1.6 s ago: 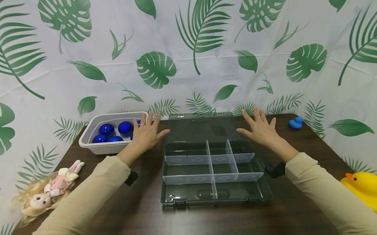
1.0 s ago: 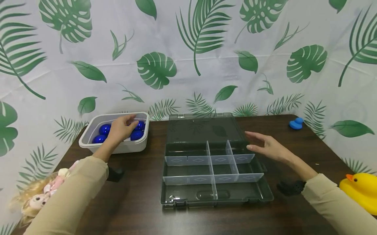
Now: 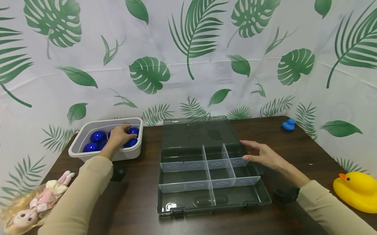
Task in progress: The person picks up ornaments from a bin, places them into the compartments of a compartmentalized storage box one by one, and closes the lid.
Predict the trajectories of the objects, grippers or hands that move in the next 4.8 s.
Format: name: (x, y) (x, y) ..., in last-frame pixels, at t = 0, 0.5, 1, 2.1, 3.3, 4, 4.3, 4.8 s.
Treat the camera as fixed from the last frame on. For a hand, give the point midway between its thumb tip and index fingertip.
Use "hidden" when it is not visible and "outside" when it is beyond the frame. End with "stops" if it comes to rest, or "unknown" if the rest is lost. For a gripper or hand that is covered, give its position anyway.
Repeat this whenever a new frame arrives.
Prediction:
shiny blue ball ornament: (133, 133) (131, 131) (176, 119) (236, 149) (235, 152) stops
matte blue ball ornament: (130, 143) (130, 143) (130, 143) (130, 143) (131, 140) (149, 123) (193, 137) (214, 150)
left hand: (135, 130) (132, 128) (176, 117) (238, 147) (136, 138) (150, 121) (192, 133) (214, 147)

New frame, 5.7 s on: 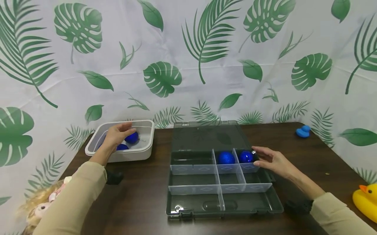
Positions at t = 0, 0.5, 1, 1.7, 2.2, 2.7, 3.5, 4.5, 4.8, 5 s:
shiny blue ball ornament: (132, 137) (134, 137) (135, 131) (186, 151) (192, 160) stops
matte blue ball ornament: (122, 148) (122, 148) (122, 148) (122, 148) (122, 148) (122, 148) (126, 144) (245, 169) (253, 174) (254, 174)
left hand: (136, 126) (135, 132) (136, 128) (185, 150) (172, 144) (127, 135) (130, 139) (249, 165) (257, 171) (257, 171)

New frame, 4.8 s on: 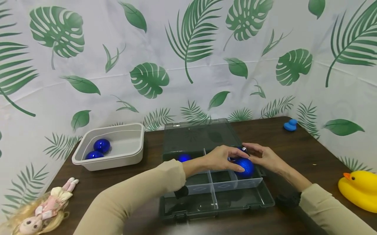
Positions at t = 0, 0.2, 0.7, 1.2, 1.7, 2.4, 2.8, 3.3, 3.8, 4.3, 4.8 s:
shiny blue ball ornament: (102, 146) (102, 146) (102, 146) (102, 146) (102, 146) (102, 143) (105, 143) (111, 132) (165, 129) (219, 150) (226, 157)
left hand: (247, 164) (248, 164) (243, 166) (205, 146) (119, 128) (105, 135) (106, 140) (112, 130) (164, 127) (217, 147) (225, 153)

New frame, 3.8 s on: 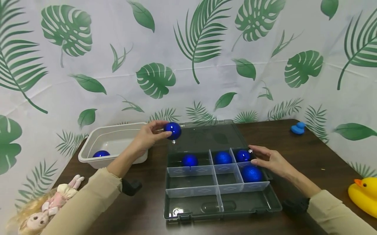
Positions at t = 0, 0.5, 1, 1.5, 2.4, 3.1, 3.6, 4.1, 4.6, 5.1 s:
shiny blue ball ornament: (172, 131) (226, 154) (234, 160) (227, 173) (226, 177) stops
shiny blue ball ornament: (101, 155) (101, 155) (101, 155) (101, 155) (101, 155) (101, 155) (110, 154) (120, 140) (177, 167) (183, 176)
left hand: (171, 128) (225, 150) (233, 157) (229, 171) (120, 141) (108, 144) (113, 152) (125, 136) (180, 162) (188, 173)

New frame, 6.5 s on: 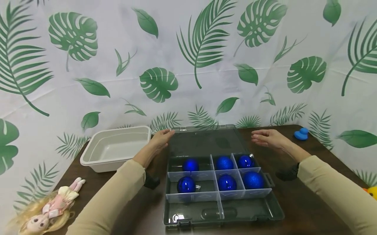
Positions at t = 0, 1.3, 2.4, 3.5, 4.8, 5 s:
grey translucent compartment box with hinged lid: (212, 170) (212, 155) (217, 161) (214, 153) stops
left hand: (173, 130) (169, 125) (172, 161) (178, 159) stops
right hand: (256, 135) (252, 123) (266, 151) (257, 149) (196, 184) (194, 184)

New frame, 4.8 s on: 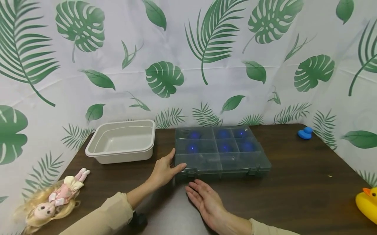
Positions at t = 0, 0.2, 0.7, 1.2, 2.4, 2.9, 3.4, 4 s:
left hand: (181, 155) (181, 155) (181, 156) (181, 153) (252, 165) stops
right hand: (199, 182) (198, 182) (192, 175) (194, 177) (259, 178) (258, 178) (256, 178) (257, 172)

